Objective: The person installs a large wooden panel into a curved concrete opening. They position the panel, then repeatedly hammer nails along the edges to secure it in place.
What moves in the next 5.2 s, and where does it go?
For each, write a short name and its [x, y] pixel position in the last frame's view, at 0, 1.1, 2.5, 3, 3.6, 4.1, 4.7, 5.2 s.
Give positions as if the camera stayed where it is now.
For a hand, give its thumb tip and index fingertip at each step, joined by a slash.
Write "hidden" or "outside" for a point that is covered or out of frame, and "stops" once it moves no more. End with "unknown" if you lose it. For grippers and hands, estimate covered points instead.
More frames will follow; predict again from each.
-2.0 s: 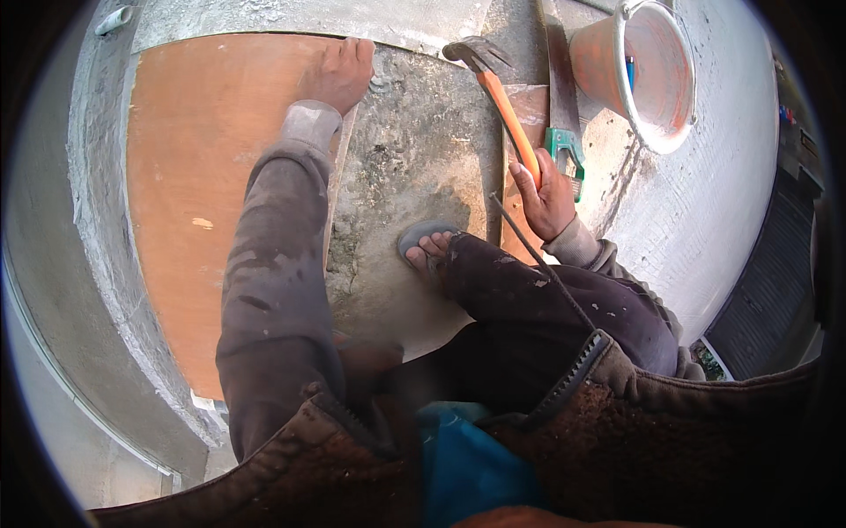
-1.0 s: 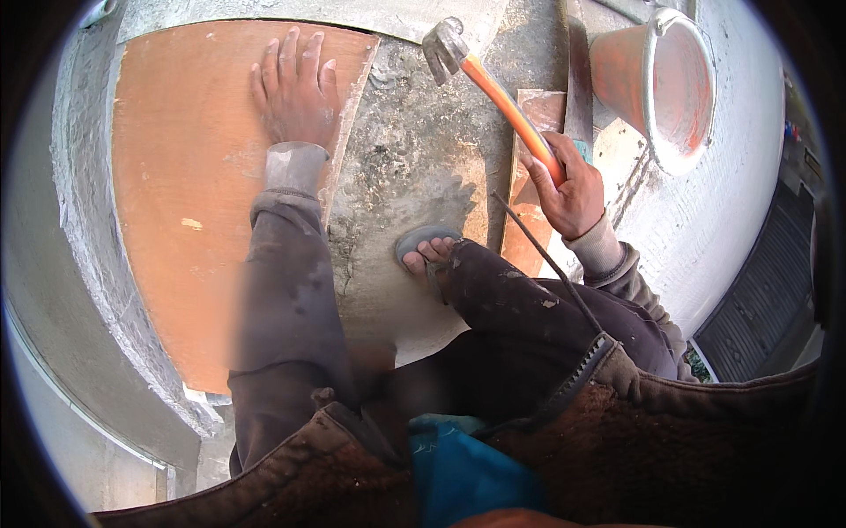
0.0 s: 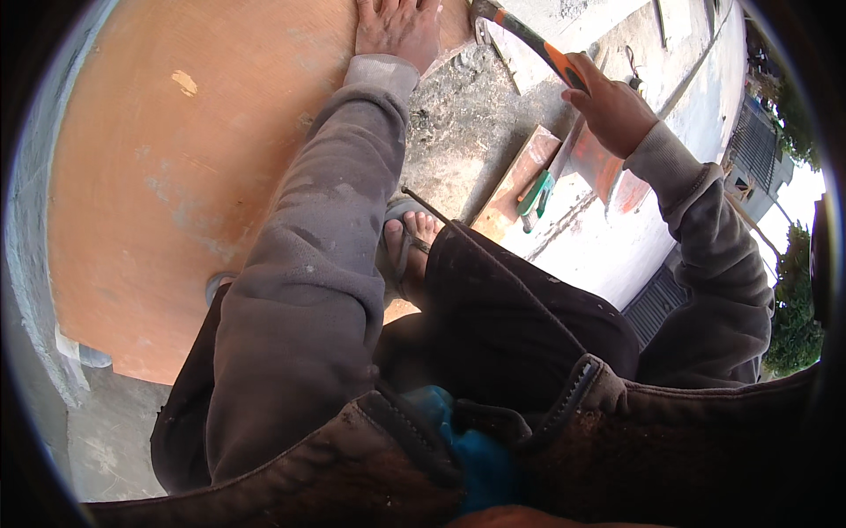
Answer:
claw hammer with orange handle: [531, 38] [555, 169] [598, 59] [550, 62] [596, 56] [666, 77] [648, 49] [549, 61]
small metal nail: hidden [484, 100] [455, 22] [464, 27] [458, 24] hidden hidden hidden
left hand: [434, 11]/outside [474, 107]/[469, 101] [458, 22]/[446, 19] [460, 24]/[452, 20] [453, 25]/[445, 21] outside outside outside
right hand: [568, 82]/[567, 47] [532, 205]/[530, 191] [572, 98]/[580, 78] [566, 100]/[578, 82] [570, 100]/[581, 88] [626, 100]/[623, 80] [602, 97]/[604, 81] [563, 109]/[575, 96]

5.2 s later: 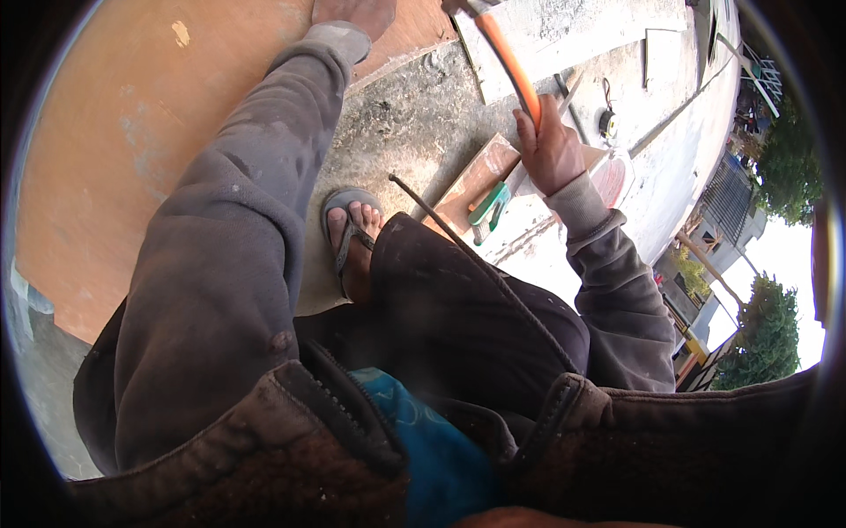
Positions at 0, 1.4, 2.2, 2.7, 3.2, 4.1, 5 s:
claw hammer with orange handle: [508, 58] [509, 56] [435, 171] [435, 171] [435, 171] [427, 147] [521, 63]
small metal nail: hidden hidden hidden hidden [625, 180] [248, 45] hidden
left hand: outside outside [287, 15]/outside [293, 24]/outside [409, 52]/[399, 36] [249, 49]/[255, 37] unknown
right hand: [520, 110]/[534, 101] [507, 117]/[521, 116] [584, 176]/[585, 170] [553, 135]/[554, 134] [624, 183]/[624, 183] [422, 179]/[440, 150] [476, 91]/[477, 88]

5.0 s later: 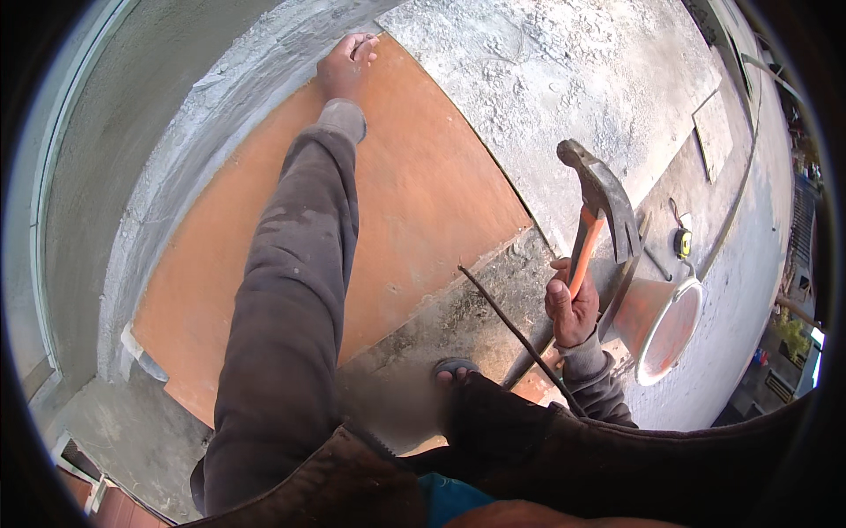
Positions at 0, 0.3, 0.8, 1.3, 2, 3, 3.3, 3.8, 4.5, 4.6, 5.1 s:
claw hammer with orange handle: [587, 243] [538, 124] [461, 61] [459, 59] [473, 71] [487, 53] [507, 51] [474, 37] [504, 80] [470, 48] [487, 55]
left hand: [371, 39]/[370, 36] [380, 42]/[379, 40] [379, 42]/[374, 37] [374, 49]/[374, 37] [374, 42]/[377, 36] [358, 45]/[341, 33] [360, 38]/[355, 31] stops
right hand: [551, 280]/[553, 273] [529, 161]/[535, 169] [473, 86]/[495, 90] [477, 79]/[499, 77] [481, 80]/[499, 72] [477, 63]/[496, 57] [488, 60]/[505, 53] [488, 57]/[508, 51] [484, 70]/[503, 58] [487, 66]/[507, 56] [479, 61]/[502, 56]

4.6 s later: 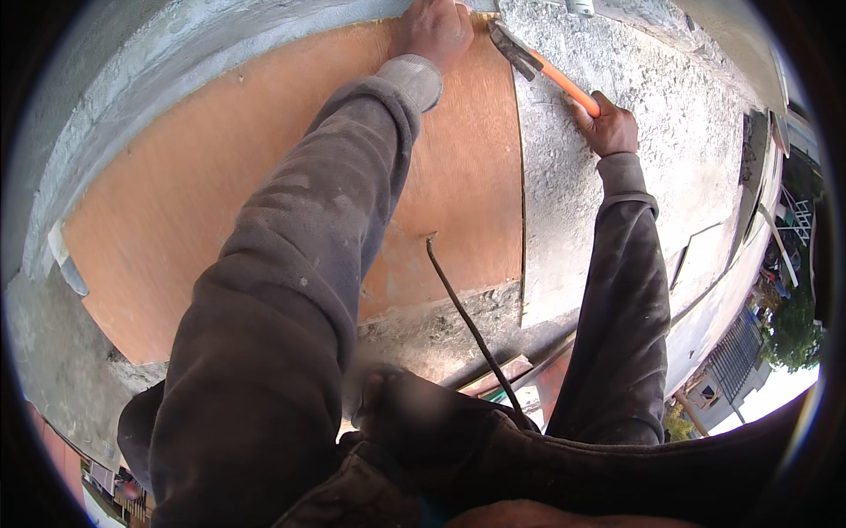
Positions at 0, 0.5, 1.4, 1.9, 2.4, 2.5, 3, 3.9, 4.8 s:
claw hammer with orange handle: [559, 81] [574, 104] [539, 59] [514, 300] [464, 347] [463, 344] [477, 386] stops
left hand: [457, 5]/outside outside [455, 1]/outside outside [396, 266]/[404, 233] [390, 267]/[399, 235] [384, 255]/[395, 225] [322, 267]/[338, 229] [336, 303]/[353, 253]
right hand: [563, 108]/[586, 109] [565, 105]/[585, 110] [548, 97]/[571, 112] [488, 331]/[507, 323] [428, 371]/[453, 364] [425, 370]/[451, 362] [497, 392]/[504, 383] [569, 346]/[568, 340] [572, 393]/[563, 389]

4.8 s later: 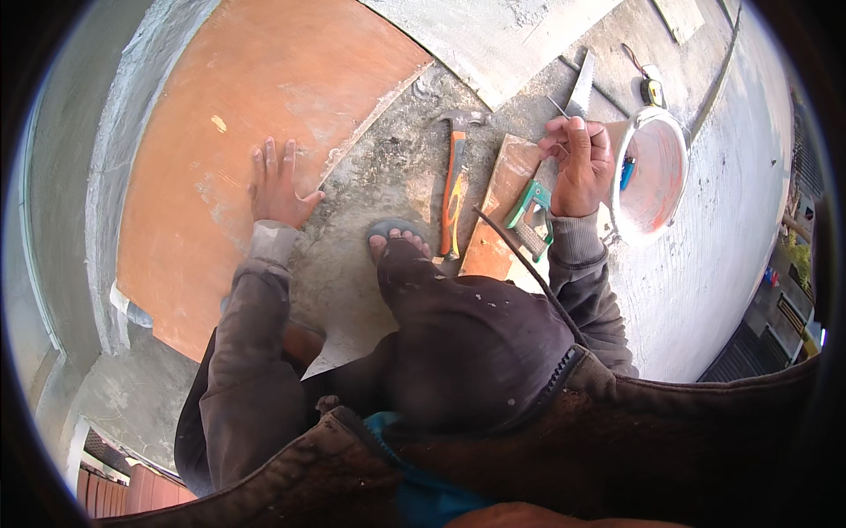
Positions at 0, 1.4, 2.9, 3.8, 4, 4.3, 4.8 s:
claw hammer with orange handle: [453, 187] [453, 187] [444, 119] [261, 209] [273, 219] [253, 203] [264, 209]
small metal nail: [558, 107] [381, 172] [261, 247] [264, 234] [263, 236] stops
left hand: [315, 194]/[293, 139] [375, 182]/[368, 169] [268, 247]/[269, 243] [272, 233]/[276, 232] [274, 235]/[276, 235] stops
right hand: [579, 123]/[568, 129] [418, 173]/[412, 174] [449, 185]/[455, 156] [299, 224]/[297, 205] [306, 220]/[308, 200] [282, 213]/[284, 196] [298, 223]/[296, 204]

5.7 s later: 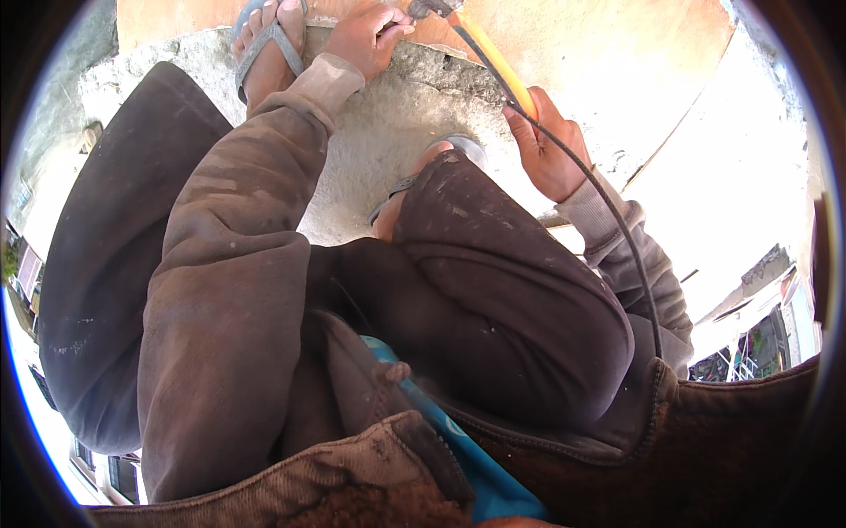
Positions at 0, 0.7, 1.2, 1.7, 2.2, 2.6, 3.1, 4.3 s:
claw hammer with orange handle: [486, 55] [567, 39] [534, 41] [662, 43] [689, 44] [655, 30] [683, 30] [536, 31]
left hand: [403, 29]/[396, 23] outside outside outside outside unknown
right hand: [516, 106]/[524, 97] [552, 94]/[547, 94] [531, 94]/[526, 94] [622, 96]/[582, 101] [628, 90]/[584, 97] [621, 81]/[583, 96] [644, 84]/[591, 95] [558, 73]/[547, 103]

